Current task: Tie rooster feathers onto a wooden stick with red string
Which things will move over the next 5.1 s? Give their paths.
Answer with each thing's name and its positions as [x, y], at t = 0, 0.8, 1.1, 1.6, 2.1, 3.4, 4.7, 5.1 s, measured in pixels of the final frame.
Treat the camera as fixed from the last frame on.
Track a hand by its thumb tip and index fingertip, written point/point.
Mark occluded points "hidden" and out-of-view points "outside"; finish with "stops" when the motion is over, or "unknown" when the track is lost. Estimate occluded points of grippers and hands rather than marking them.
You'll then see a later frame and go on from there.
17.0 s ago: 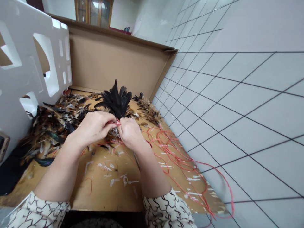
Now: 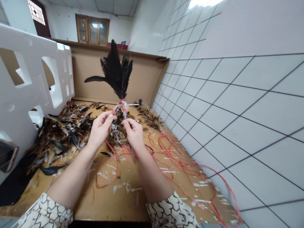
wooden stick with black feather plume: [121, 94] [131, 90] [111, 98] [95, 95] [67, 88] [106, 124] [111, 128] [116, 131]
red binding string: [111, 149] [104, 147] [98, 152] [112, 134] [110, 115] [110, 160] [111, 163] [108, 165]
left hand: [115, 114]/[117, 114] [102, 111]/[108, 114] [109, 112]/[112, 109] [101, 107]/[102, 106] [69, 96]/[78, 98] [105, 132]/[108, 133] [111, 136]/[112, 137] [115, 140]/[115, 143]
right hand: [123, 121]/[121, 127] [122, 123]/[118, 128] [108, 131]/[106, 138] [117, 121]/[106, 130] [143, 125]/[142, 128] [119, 140]/[116, 140] [119, 135]/[117, 136] [119, 136]/[114, 136]

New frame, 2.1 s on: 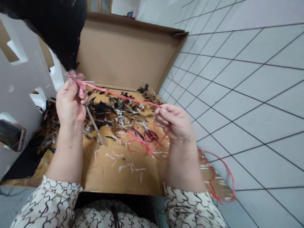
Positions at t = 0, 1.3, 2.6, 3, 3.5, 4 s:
wooden stick with black feather plume: [69, 62] [113, 109] [118, 113] [124, 116] [126, 117] [129, 118]
red binding string: [121, 97] [118, 144] [119, 147] [116, 149] stops
small bunch of brown feathers: hidden hidden [132, 117] [135, 118] [135, 120] [137, 121]
left hand: [72, 74]/[83, 76] [112, 117]/[116, 118] [118, 121]/[119, 122] [123, 126]/[122, 128] [124, 126]/[123, 127] [126, 128]/[126, 127]
right hand: [159, 109]/[156, 113] [126, 125]/[123, 125] [127, 120]/[125, 121] [127, 122]/[121, 121] [127, 123]/[125, 126] [129, 123]/[126, 126]

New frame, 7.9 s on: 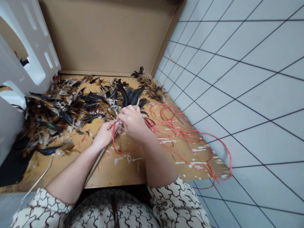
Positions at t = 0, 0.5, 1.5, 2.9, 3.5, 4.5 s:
wooden stick with black feather plume: [127, 103] [115, 101] [124, 107] [118, 100] [134, 113] [132, 114]
red binding string: [114, 145] [107, 132] [124, 124] [113, 115] [119, 127] hidden
small bunch of brown feathers: [127, 113] [115, 109] [118, 113] [115, 107] [115, 117] [126, 121]
left hand: [123, 122]/[120, 131] [112, 115]/[109, 124] [116, 128]/[119, 131] [114, 114]/[110, 120] [116, 133]/[117, 131] [118, 135]/[115, 133]
right hand: [118, 121]/[117, 122] [104, 136]/[110, 137] [129, 122]/[129, 125] [114, 118]/[112, 122] [118, 123]/[116, 126] unknown

